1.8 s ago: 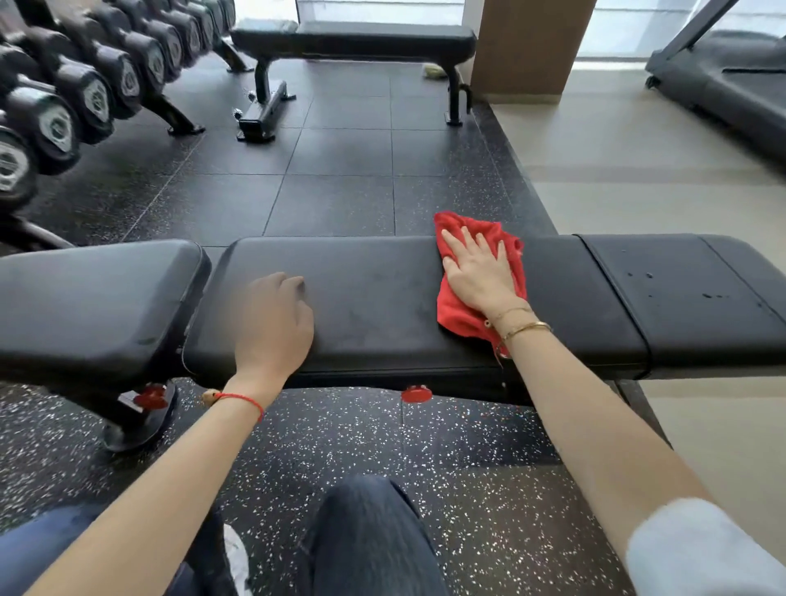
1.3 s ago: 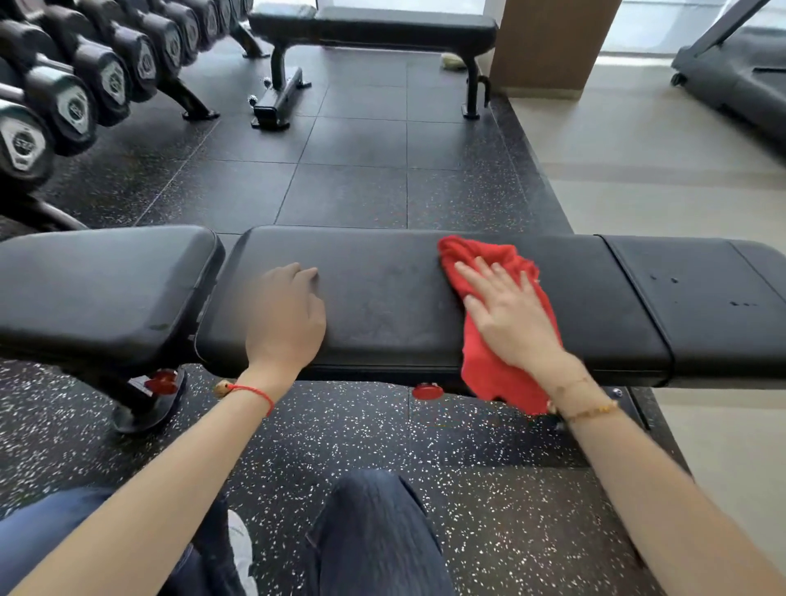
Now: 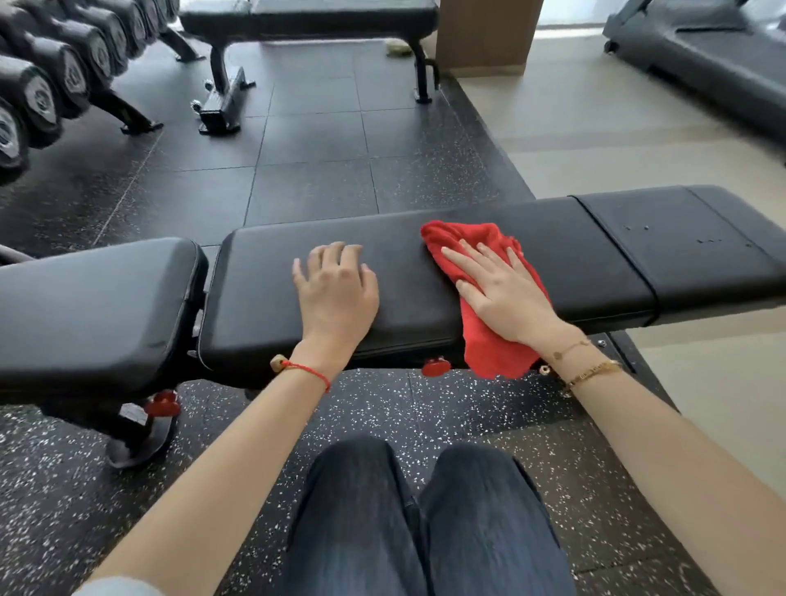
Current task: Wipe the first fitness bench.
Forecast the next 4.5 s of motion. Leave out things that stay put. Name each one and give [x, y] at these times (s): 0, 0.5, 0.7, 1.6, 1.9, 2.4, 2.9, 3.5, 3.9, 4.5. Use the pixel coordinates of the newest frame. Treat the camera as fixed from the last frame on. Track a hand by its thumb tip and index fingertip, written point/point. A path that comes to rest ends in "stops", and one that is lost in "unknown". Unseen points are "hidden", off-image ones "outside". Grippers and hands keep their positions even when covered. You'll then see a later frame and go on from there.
red cleaning cloth: [488, 297] [527, 282] [537, 280] [671, 268] [645, 230] [714, 255] [731, 271] [773, 267] [687, 261] [671, 259]
left hand: [358, 268]/[354, 249] [469, 271]/[466, 249] [482, 270]/[476, 247] [570, 258]/[556, 234] [573, 257]/[560, 236] [569, 256]/[557, 236] [598, 253]/[584, 233] stops
right hand: [464, 280]/[448, 245] [500, 254]/[496, 224] [511, 257]/[504, 226] [643, 256]/[625, 223] [621, 215]/[606, 189] [686, 236]/[673, 206] [704, 255]/[689, 223] [746, 245]/[734, 214] [658, 247]/[642, 215] [640, 243]/[621, 214]

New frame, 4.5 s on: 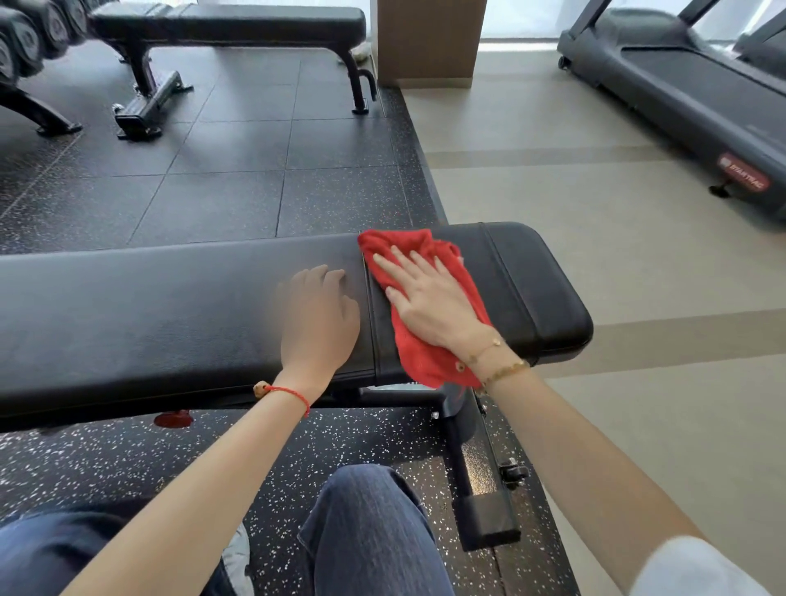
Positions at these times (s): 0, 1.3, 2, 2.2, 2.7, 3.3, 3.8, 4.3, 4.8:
red cleaning cloth: [427, 306] [441, 307] [530, 320] [531, 305] [432, 314] [381, 330] [384, 333] [360, 321] [420, 289]
left hand: [344, 299]/[337, 274] [344, 300]/[338, 276] [342, 298]/[337, 273] [343, 299]/[338, 275] [333, 297]/[333, 274] [251, 301]/[243, 279] stops
right hand: [390, 289]/[378, 255] [409, 286]/[400, 251] [504, 296]/[500, 259] [502, 273]/[499, 242] [396, 300]/[380, 264] [345, 314]/[326, 280] [349, 323]/[326, 288] [322, 305]/[306, 270] [383, 267]/[377, 235]

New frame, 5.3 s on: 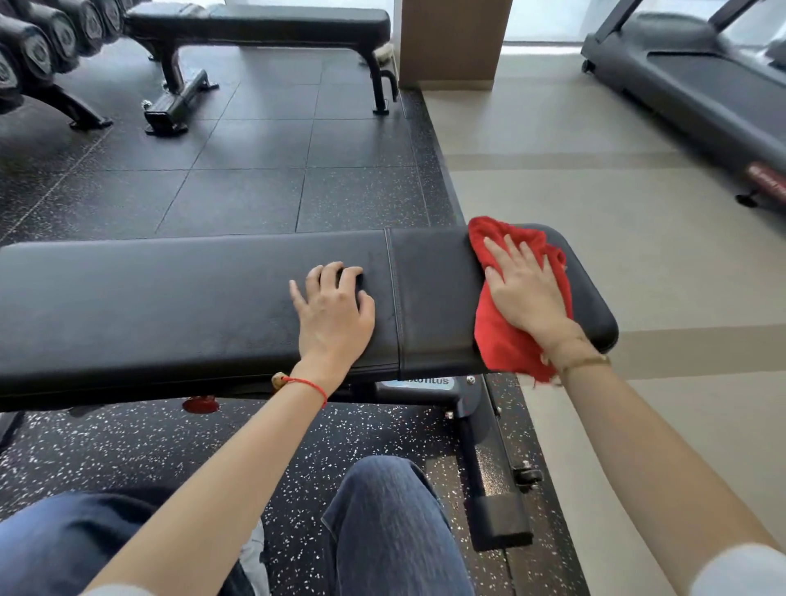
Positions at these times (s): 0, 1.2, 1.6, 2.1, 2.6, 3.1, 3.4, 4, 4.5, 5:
red cleaning cloth: [519, 299] [443, 324] [371, 297] [361, 276] [390, 293] [362, 339] [407, 281] [493, 297] [533, 329] [505, 280]
left hand: [361, 293]/[357, 272] [330, 296]/[331, 279] [241, 297]/[238, 277] [233, 301]/[229, 279] [230, 301]/[225, 277] [229, 300]/[225, 277] [231, 301]/[228, 278] [350, 295]/[348, 273] stops
right hand: [491, 269]/[490, 238] [409, 306]/[392, 271] [332, 278]/[321, 245] [318, 255]/[312, 224] [353, 269]/[343, 237] [319, 325]/[300, 287] [371, 258]/[364, 227] [460, 268]/[456, 237] [507, 304]/[503, 266] [459, 246]/[459, 219]

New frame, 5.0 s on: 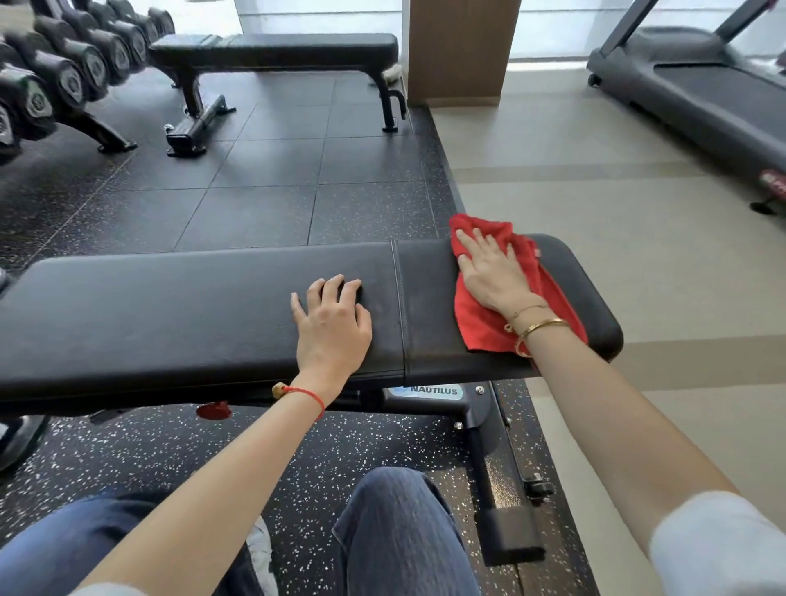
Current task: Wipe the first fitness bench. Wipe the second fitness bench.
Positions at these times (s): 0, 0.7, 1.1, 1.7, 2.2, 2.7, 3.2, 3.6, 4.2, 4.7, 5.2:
red cleaning cloth: [510, 289] [339, 310] [278, 338] [290, 306] [358, 293] [331, 344] [306, 305] [301, 323] [285, 320] [206, 217] hidden
left hand: [357, 307]/[355, 285] [209, 311]/[208, 289] [175, 317]/[171, 295] [185, 318]/[173, 295] [186, 319]/[175, 298] [185, 317]/[174, 295] [187, 319]/[175, 298] [190, 316]/[186, 297] [199, 305]/[205, 286] [36, 201]/[71, 176] unknown
right hand: [463, 257]/[463, 230] [280, 289]/[271, 258] [217, 333]/[196, 299] [231, 294]/[217, 262] [304, 270]/[299, 241] [277, 336]/[254, 303] [247, 290]/[235, 258] [287, 290]/[320, 246] [276, 297]/[288, 283] [213, 193]/[234, 168] unknown

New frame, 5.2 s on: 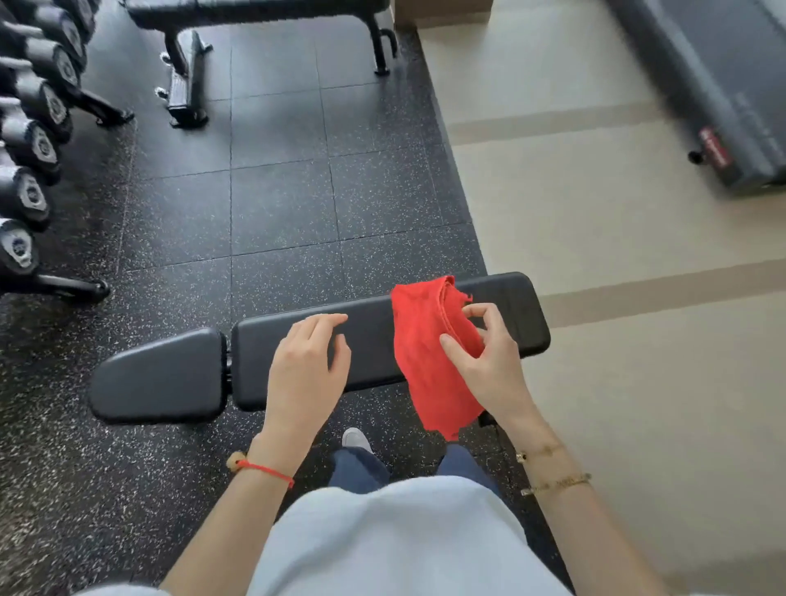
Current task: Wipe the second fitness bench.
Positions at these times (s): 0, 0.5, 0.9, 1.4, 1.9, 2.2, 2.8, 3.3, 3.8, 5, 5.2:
red cleaning cloth: [438, 353] [643, 332] outside outside [676, 12] outside outside outside outside outside outside
left hand: [335, 340]/[341, 320] [499, 288]/[502, 275] [653, 244]/[651, 233] [659, 171]/[655, 165] [580, 16]/[574, 13] outside outside outside outside outside outside
right hand: [442, 337]/[459, 319] [656, 310]/[685, 296] outside outside outside outside outside outside outside outside outside

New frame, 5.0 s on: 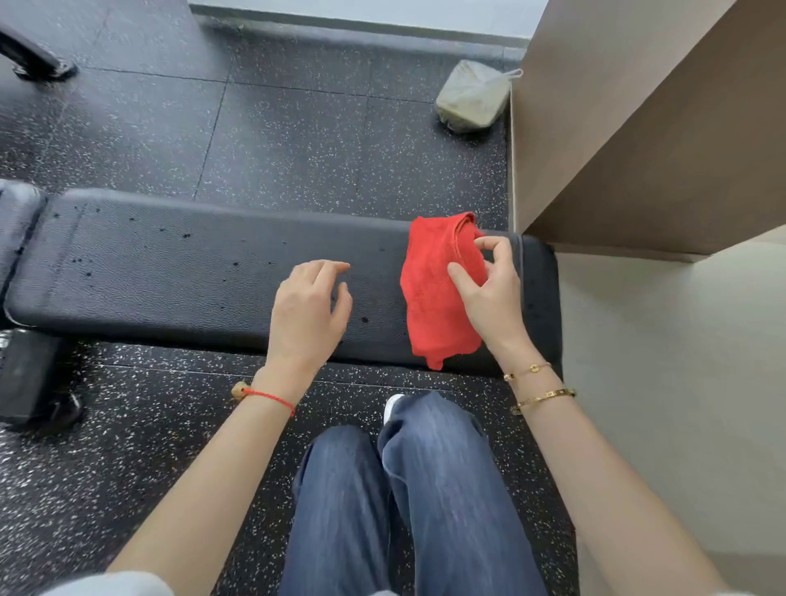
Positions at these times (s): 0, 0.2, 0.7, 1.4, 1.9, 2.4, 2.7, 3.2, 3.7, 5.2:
red cleaning cloth: [443, 288] [452, 301] [453, 296] [401, 299] [420, 298] [461, 274] [447, 331] [508, 320] [461, 289] [434, 328]
right hand: [451, 265]/[470, 251] [465, 279]/[480, 261] [421, 279]/[424, 245] [371, 282]/[361, 251] [389, 278]/[385, 246] [432, 246]/[437, 218] [420, 315]/[419, 281] [483, 292]/[494, 260] [424, 258]/[431, 226] [397, 309]/[399, 274]

